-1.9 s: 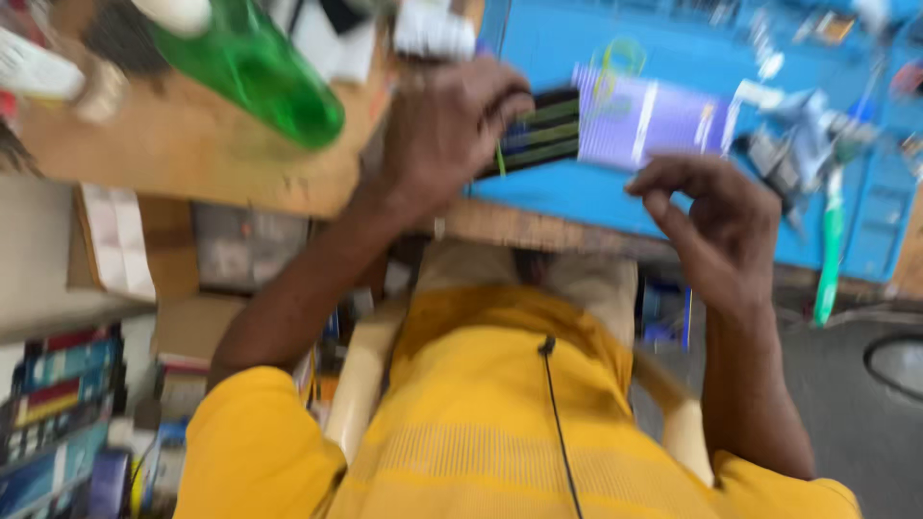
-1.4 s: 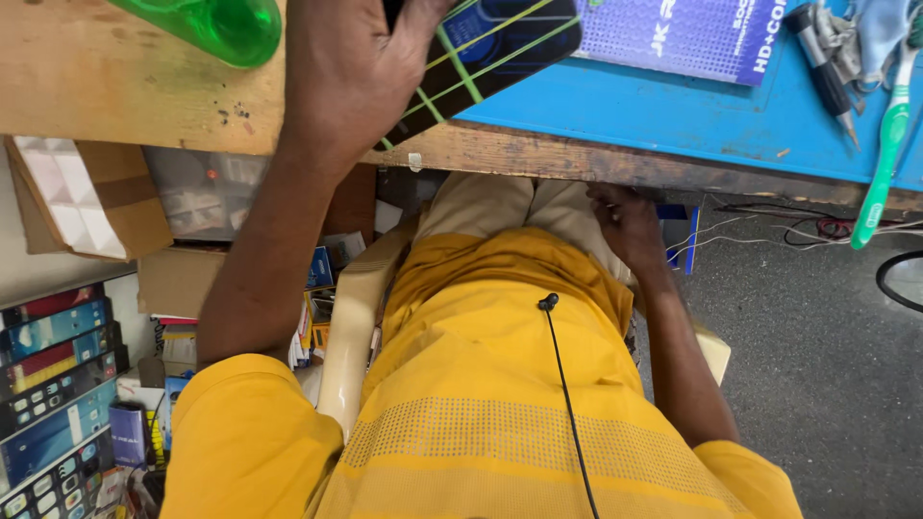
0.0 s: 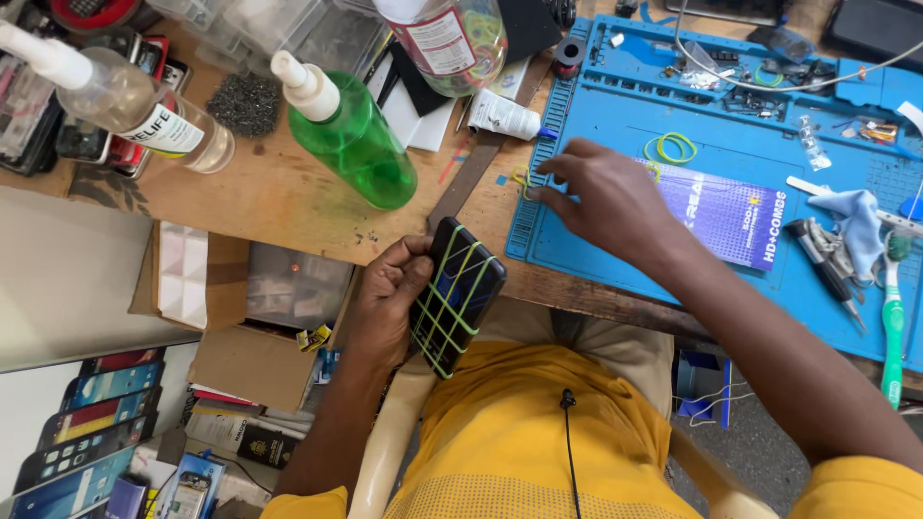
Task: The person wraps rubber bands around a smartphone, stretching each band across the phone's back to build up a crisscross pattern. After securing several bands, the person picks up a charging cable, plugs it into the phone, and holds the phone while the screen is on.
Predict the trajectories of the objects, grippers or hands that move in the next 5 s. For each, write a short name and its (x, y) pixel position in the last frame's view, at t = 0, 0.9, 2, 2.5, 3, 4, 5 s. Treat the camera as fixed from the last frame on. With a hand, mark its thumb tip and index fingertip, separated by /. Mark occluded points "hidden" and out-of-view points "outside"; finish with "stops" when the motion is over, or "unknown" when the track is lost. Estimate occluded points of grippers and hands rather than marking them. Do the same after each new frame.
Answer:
black smartphone: (457, 296) (569, 253) (555, 220) (549, 207) (531, 167) (564, 239) (542, 172)
yellow rubber band: (531, 182) (599, 193) (578, 215) (580, 206) (646, 270) hidden (599, 271)
left hand: (428, 255)/(439, 245) (560, 241)/(580, 170) (549, 201)/(553, 168) (567, 200)/(551, 180) (530, 154)/(530, 130) (593, 255)/(587, 235) (575, 180)/(571, 156)
right hand: (542, 196)/(547, 178) (611, 201)/(625, 185) (592, 242)/(583, 235) (604, 265)/(609, 243) (836, 422)/(777, 395) (660, 375)/(624, 268) (679, 391)/(651, 376)

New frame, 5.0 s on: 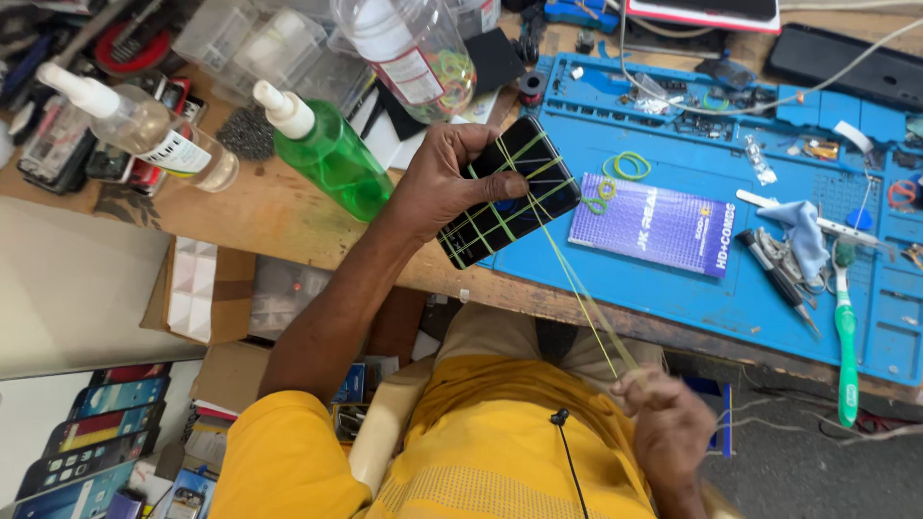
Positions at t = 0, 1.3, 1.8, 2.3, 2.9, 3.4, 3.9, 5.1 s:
black smartphone: (508, 192) (530, 198) (577, 264) (575, 250) (570, 260) (465, 197) (460, 262) (470, 319)
yellow rubber band: (577, 288) (580, 276) (581, 263) (594, 246) (604, 231) (473, 145) (466, 218) (467, 266)
left hand: (535, 198)/(536, 178) (556, 204)/(557, 177) (588, 288)/(595, 252) (586, 263)/(596, 220) (577, 223)/(588, 180) (460, 165)/(469, 135) (446, 229)/(453, 196) (448, 280)/(458, 246)
right hand: (654, 406)/(629, 392) (585, 363)/(600, 353) (793, 372)/(657, 299) (672, 302)/(679, 273) (640, 264)/(658, 229) (627, 171)/(632, 161) (596, 225)/(599, 201) outside

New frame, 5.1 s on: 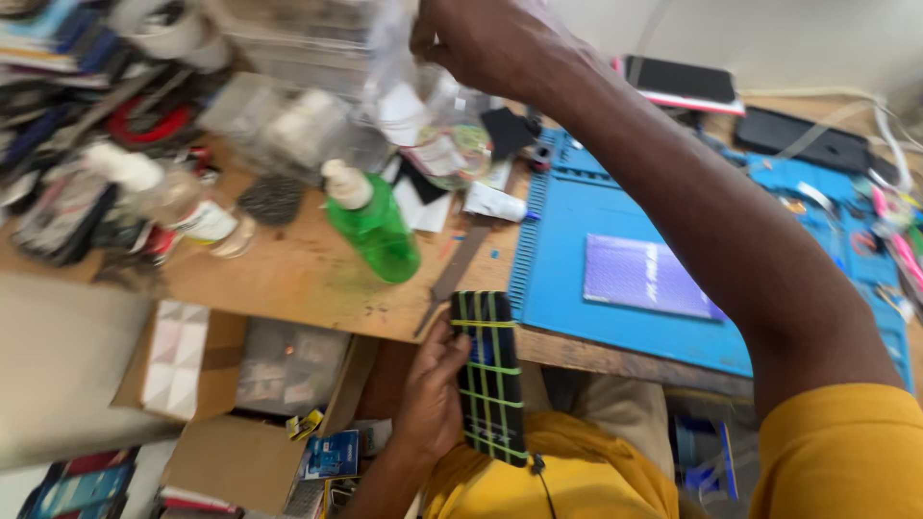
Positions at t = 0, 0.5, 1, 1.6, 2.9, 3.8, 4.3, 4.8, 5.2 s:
black smartphone: (489, 376) (499, 367) (477, 361) (484, 365) (556, 257) (592, 266) (642, 276) (600, 232) (580, 224)
yellow rubber band: (483, 323) (493, 315) (468, 313) (478, 314) (586, 230) (630, 256) (687, 310) (601, 289) (587, 284)
light blue cloth: (792, 281) (792, 281) (792, 281) (792, 281) (768, 275) (838, 256) stops
green and white toothbrush: (877, 356) (877, 356) (877, 356) (877, 356) hidden (854, 347) (896, 362) stops
left hand: (467, 337)/(471, 303) (470, 334)/(476, 302) (458, 328)/(463, 296) (463, 329)/(468, 296) (567, 227)/(582, 205) (624, 245)/(626, 242) (673, 204)/(683, 165) (580, 200)/(619, 229) (557, 208)/(598, 192)
right hand: (435, 65)/(432, 57) (570, 212)/(569, 209) (569, 227)/(566, 222) (574, 191)/(586, 192) (751, 314)/(744, 280) (837, 356)/(863, 334) (701, 311)/(697, 281) (633, 331)/(645, 298) (871, 503)/(851, 493)

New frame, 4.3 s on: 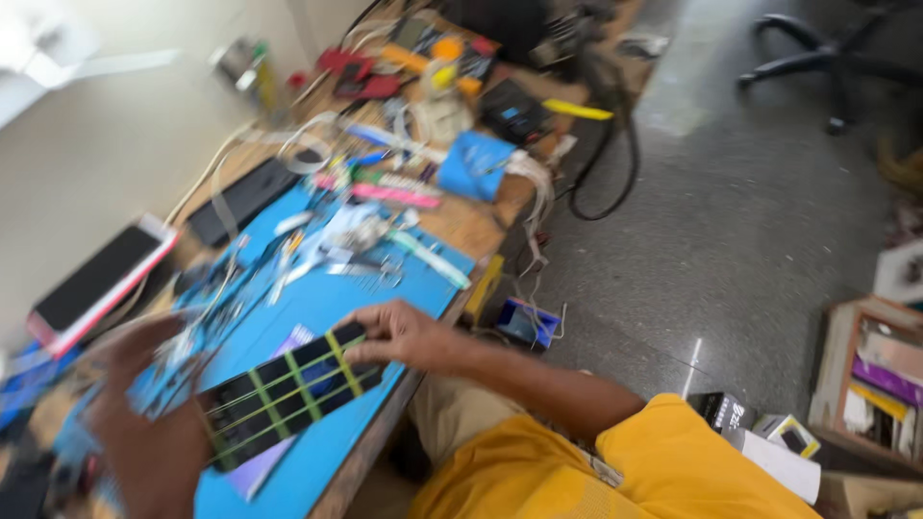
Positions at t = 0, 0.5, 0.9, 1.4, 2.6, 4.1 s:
black smartphone: (288, 395) (231, 404) (175, 464) (250, 440) (370, 326) (425, 431)
yellow rubber band: (345, 362) (298, 419) (260, 467) (328, 463) (430, 373) (453, 472)
white multi-head charging cable: hidden hidden (561, 303) (538, 289) (543, 312) (524, 293)
left hand: (208, 360)/(178, 327) (198, 393)/(263, 354) outside/(166, 411) (209, 489)/(249, 393) (347, 373)/(395, 297) (430, 447)/(443, 388)
right hand: (347, 355)/(326, 336) (331, 436)/(316, 394) (555, 270)/(548, 274) (531, 310)/(537, 307) (681, 301)/(678, 297) (500, 325)/(500, 321)

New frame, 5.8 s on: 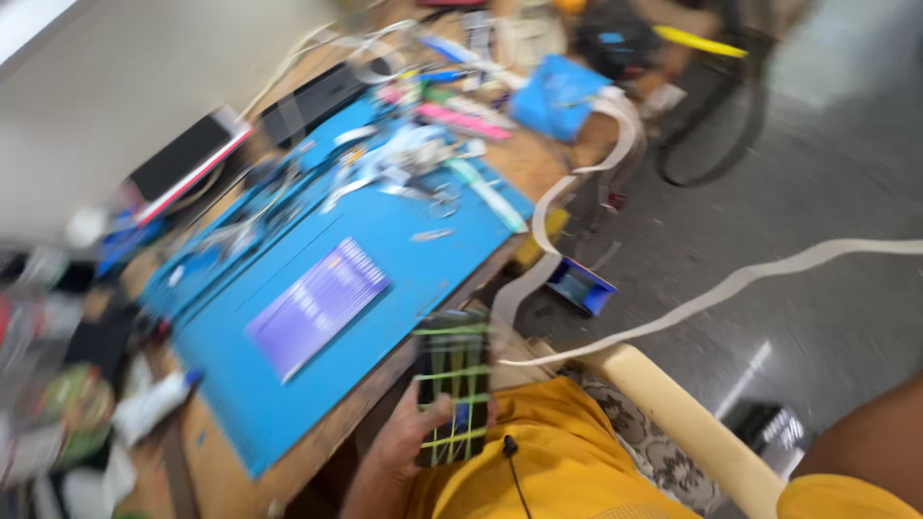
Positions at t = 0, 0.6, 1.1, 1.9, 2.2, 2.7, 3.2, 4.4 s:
black smartphone: (453, 386) (259, 298) (283, 297) (294, 302) (276, 316) (278, 320) (278, 311) (290, 299)
white multi-head charging cable: hidden (403, 270) (396, 296) (409, 317) (420, 320) (424, 321) (425, 308) (430, 304)
left hand: (432, 399)/(445, 363) (179, 339)/(233, 264) (206, 327)/(256, 262) (225, 336)/(266, 270) (217, 355)/(238, 284) (226, 362)/(238, 289) (216, 354)/(245, 281) (218, 336)/(260, 268)

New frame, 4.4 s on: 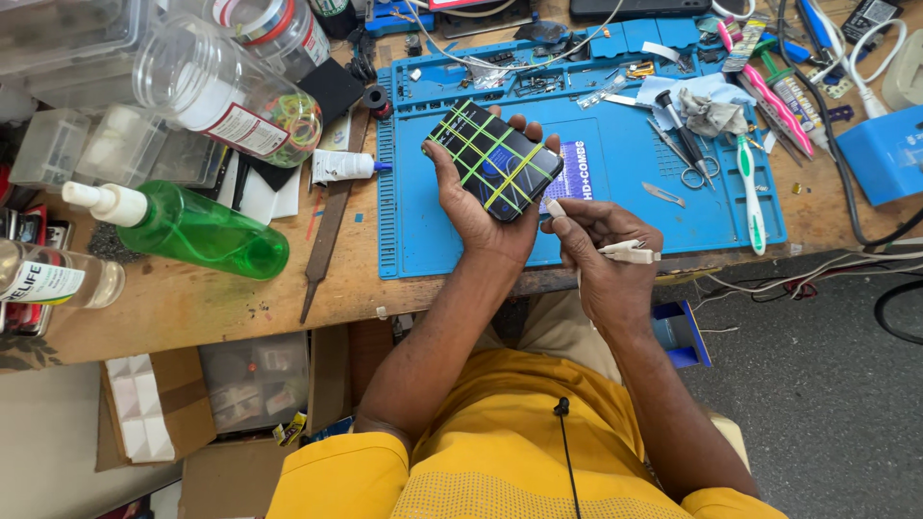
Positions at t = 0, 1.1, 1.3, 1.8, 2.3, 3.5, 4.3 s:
black smartphone: (493, 160) (486, 97) (476, 47) (452, 69) (445, 74) (440, 77) (437, 64)
yellow rubber band: (513, 174) (520, 168) (486, 122) (463, 133) (458, 138) (462, 137) (466, 130)
white multi-head charging cable: (613, 252) (565, 279) (521, 260) (502, 256) (502, 259) (506, 258) (511, 261)
left hand: (422, 147)/(492, 116) (411, 90)/(506, 38) (427, 41)/(523, 30) (398, 45)/(482, 16) (388, 57)/(470, 26) (384, 61)/(468, 33) (378, 55)/(468, 30)
right hand: (558, 222)/(560, 205) (525, 286)/(568, 198) (556, 272)/(610, 186) (610, 206)/(642, 165) (608, 214)/(633, 179) (604, 214)/(624, 181) (557, 202)/(558, 182)

